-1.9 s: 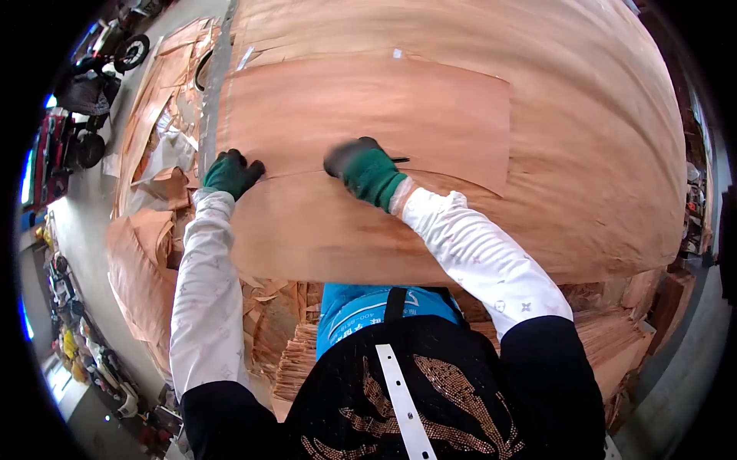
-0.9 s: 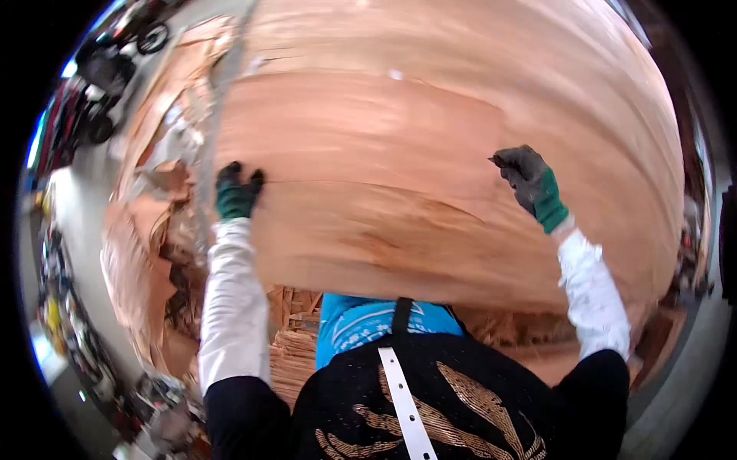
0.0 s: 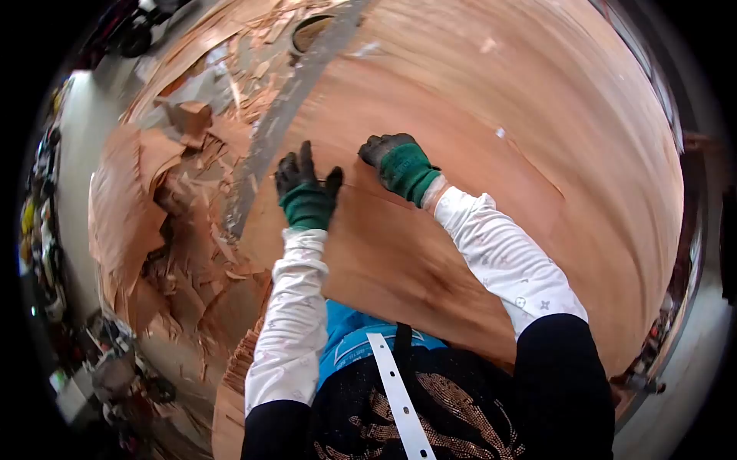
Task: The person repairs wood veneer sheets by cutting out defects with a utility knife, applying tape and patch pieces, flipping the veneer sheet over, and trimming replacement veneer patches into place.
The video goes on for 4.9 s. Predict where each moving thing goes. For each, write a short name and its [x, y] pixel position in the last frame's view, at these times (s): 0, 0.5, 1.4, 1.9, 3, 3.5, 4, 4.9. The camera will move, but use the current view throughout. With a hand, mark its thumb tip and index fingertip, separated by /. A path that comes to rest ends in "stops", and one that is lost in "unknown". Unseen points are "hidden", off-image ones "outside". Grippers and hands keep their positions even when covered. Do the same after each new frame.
black utility knife: [522, 225] [501, 213] [530, 190] hidden hidden [535, 315] [540, 317] [517, 255]
wide reddish veneer piece: [438, 140] [438, 140] [441, 145] [481, 113] stops
white tape strip: hidden hidden hidden hidden [534, 280] [519, 284] [497, 239] hidden
left hand: [337, 170]/[306, 143] [346, 169]/[315, 138] [345, 166]/[299, 141] [340, 165]/[300, 149] [539, 287]/[534, 278] [523, 295]/[519, 288] [502, 237]/[501, 231] [439, 204]/[429, 204]
right hand: [371, 160]/[366, 158] [464, 202]/[459, 198] [533, 198]/[530, 192] [536, 320]/[539, 313] [535, 314]/[545, 300] [526, 290]/[531, 276] [514, 289]/[530, 270] [476, 230]/[478, 211]

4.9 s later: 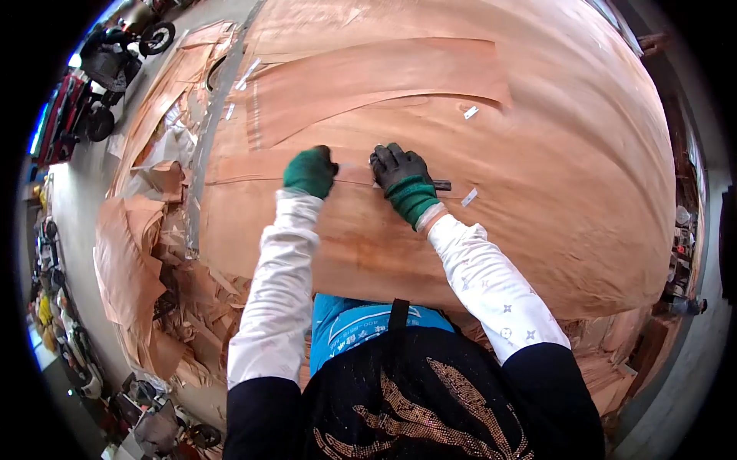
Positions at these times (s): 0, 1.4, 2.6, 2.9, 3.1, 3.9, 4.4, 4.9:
black utility knife: [440, 185] [404, 203] [267, 168] [270, 166] [258, 185] hidden hidden hidden
white tape strip: hidden hidden hidden [205, 180] [214, 181] [222, 186] stops
left hand: [333, 164]/[326, 167] [202, 188]/[203, 188] [210, 155]/[208, 155] [188, 164]/[200, 159] [194, 167]/[207, 164] [193, 212]/[183, 189] [234, 212]/[233, 186] [239, 190]/[242, 166]
right hand: [383, 175]/[376, 156] [351, 206]/[334, 184] [229, 176]/[226, 165] [229, 175]/[225, 163] [219, 186]/[211, 169] [233, 278]/[228, 254] [236, 306]/[242, 299] [288, 434]/[290, 435]

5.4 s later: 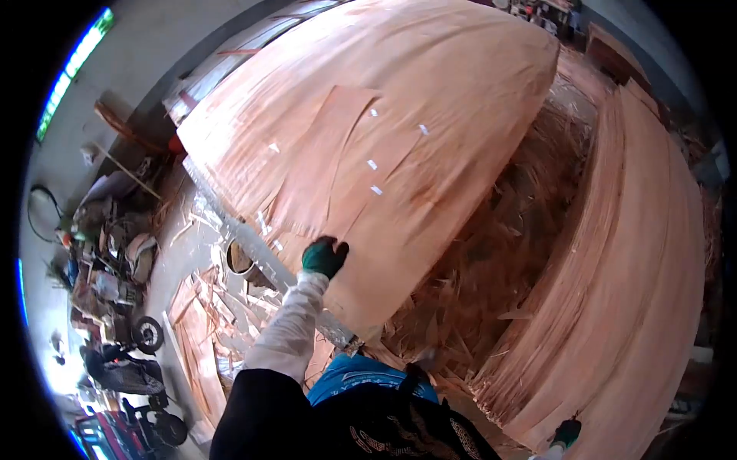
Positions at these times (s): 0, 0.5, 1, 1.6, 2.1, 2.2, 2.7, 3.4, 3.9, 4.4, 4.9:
wide reddish veneer piece: [322, 155] [309, 160] [301, 164] [280, 145] [215, 106] [217, 102] [199, 122] stops
large veneer sheet: [397, 115] [397, 115] [397, 115] [397, 115] [397, 115] [397, 115] [397, 115] [240, 119] [232, 115] [172, 120] [229, 103]
long bamboo stick: [616, 351] [507, 344] [393, 397] [353, 416] [231, 263] [219, 240] [187, 147] [160, 183] [165, 155] [208, 153] [230, 229]
left hand: [346, 244]/[334, 242] [297, 198]/[282, 190] [303, 214]/[283, 195] [242, 173]/[246, 169] [168, 141]/[171, 139] [167, 139]/[169, 136] [176, 124]/[173, 119] [189, 139]/[193, 144] [196, 108]/[200, 111] [168, 56]/[173, 52] [185, 124]/[184, 116]
right hand: [569, 418]/[571, 422] [443, 411]/[450, 410] [339, 428]/[347, 423] [297, 432]/[302, 434] [210, 285]/[211, 290] [198, 266]/[200, 268] [176, 242]/[183, 240] [176, 243]/[180, 237] [176, 242]/[182, 238] [188, 252]/[193, 250] [202, 273]/[208, 279]

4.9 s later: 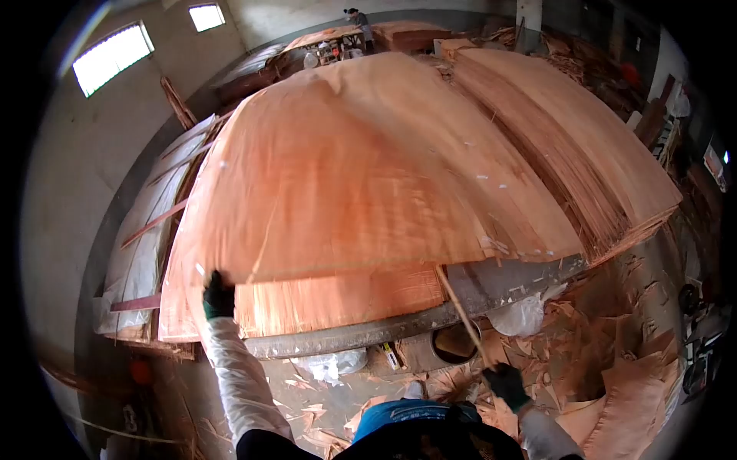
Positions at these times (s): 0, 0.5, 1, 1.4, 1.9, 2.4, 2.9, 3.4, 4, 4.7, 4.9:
black utility knife: hidden [471, 289] [613, 212] [664, 189] [690, 185] [691, 187] [680, 198] stops
large veneer sheet: [374, 167] [437, 158] [541, 134] [616, 129] [649, 133] [660, 145] [646, 162] [645, 163] [647, 166] [658, 166] [657, 165]
long bamboo stick: [458, 308] [454, 261] [604, 180] [668, 196] [693, 191] hidden hidden hidden hidden [680, 205] [680, 205]
curled veneer scrap strip: hidden hidden hidden [639, 183] [639, 183] [639, 183] [639, 183] [621, 193] [578, 270] [561, 350] [561, 350]
left hand: [228, 280]/[217, 269] [314, 311]/[302, 307] [470, 249]/[459, 248] [581, 201]/[577, 199] [626, 181]/[622, 181] [652, 191]/[649, 195] [648, 212]/[645, 218] [650, 205]/[646, 205] [647, 273]/[646, 279] [663, 203]/[662, 203] [666, 206]/[664, 207]
right hand: [483, 371]/[487, 373] [455, 280]/[445, 285] [608, 191]/[598, 193] [662, 173]/[655, 172] [688, 175]/[683, 175] [686, 181]/[687, 184] [676, 196]/[677, 198] [674, 200]/[671, 195] [672, 202]/[669, 199] [676, 195]/[673, 194] [676, 195]/[673, 194]

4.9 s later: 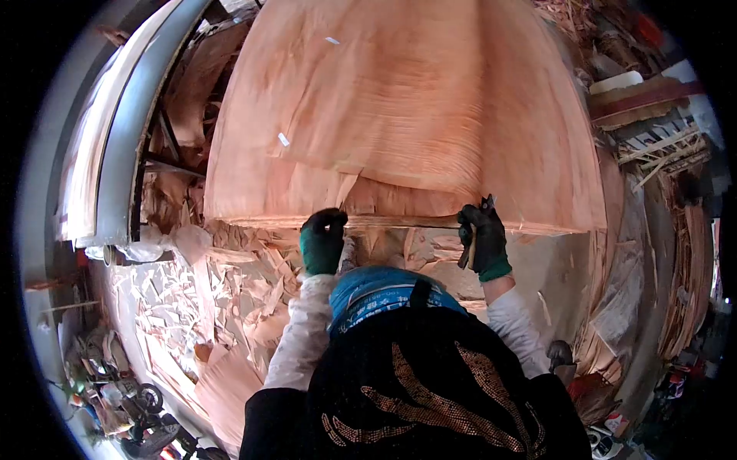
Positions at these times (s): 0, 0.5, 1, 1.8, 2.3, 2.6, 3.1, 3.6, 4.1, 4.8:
black utility knife: [476, 232] [473, 230] [516, 243] [488, 210] [485, 213] [485, 214] [491, 218] [487, 214] [486, 214] [430, 244]
large veneer sheet: [397, 86] [369, 72] [397, 64] [405, 36] [400, 39] [398, 35] [393, 59] [412, 99] [425, 76] [417, 48]
long bamboo stick: [472, 247] [476, 245] [517, 250] hidden hidden hidden hidden hidden hidden [430, 213]
left hand: [341, 218]/[340, 215] [265, 229]/[279, 234] [268, 215]/[264, 204] [226, 190]/[227, 187] [232, 194]/[236, 200] [232, 197]/[241, 193] [241, 199]/[247, 211] [247, 211]/[246, 212] [245, 224]/[240, 218] [279, 203]/[274, 178]
right hand: [469, 209]/[470, 198] [481, 193]/[473, 193] [515, 218]/[512, 217] [477, 208]/[484, 191] [473, 214]/[482, 197] [473, 213]/[483, 196] [477, 213]/[485, 198] [478, 210]/[483, 199] [472, 218]/[479, 205] [414, 230]/[415, 229]

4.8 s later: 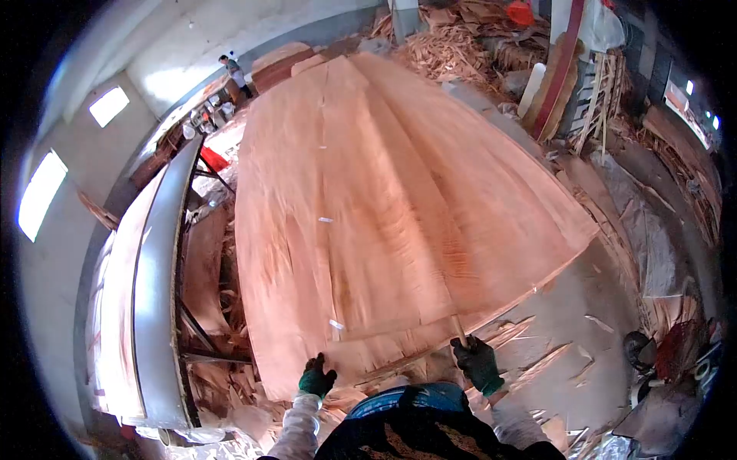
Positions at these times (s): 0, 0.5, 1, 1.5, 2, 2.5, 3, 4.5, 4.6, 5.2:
black utility knife: [471, 352] [463, 327] [541, 290] [585, 303] [561, 316] [524, 332] [362, 345] [247, 270] [219, 252] hidden
large veneer sheet: [386, 207] [397, 202] [462, 185] [506, 184] [522, 180] [384, 220] stops
long bamboo stick: [459, 330] [451, 315] [521, 277] [562, 270] [564, 236] [475, 213] [373, 251] [230, 200] [230, 200] hidden
left hand: [335, 373]/[321, 354] [335, 374]/[320, 352] [333, 370]/[315, 353] [329, 370]/[314, 354] [331, 371]/[316, 353] [335, 370]/[320, 354] [337, 374]/[319, 355] [170, 368]/[160, 370] [169, 367]/[159, 370] [163, 358]/[160, 369]
right hand: [454, 349]/[455, 347] [450, 329]/[451, 328] [529, 286]/[531, 295] [574, 299]/[575, 296] [601, 324]/[600, 321] [512, 318]/[504, 321] [344, 333]/[343, 333] [245, 277]/[247, 282] [215, 258]/[221, 260] [145, 242]/[144, 242]

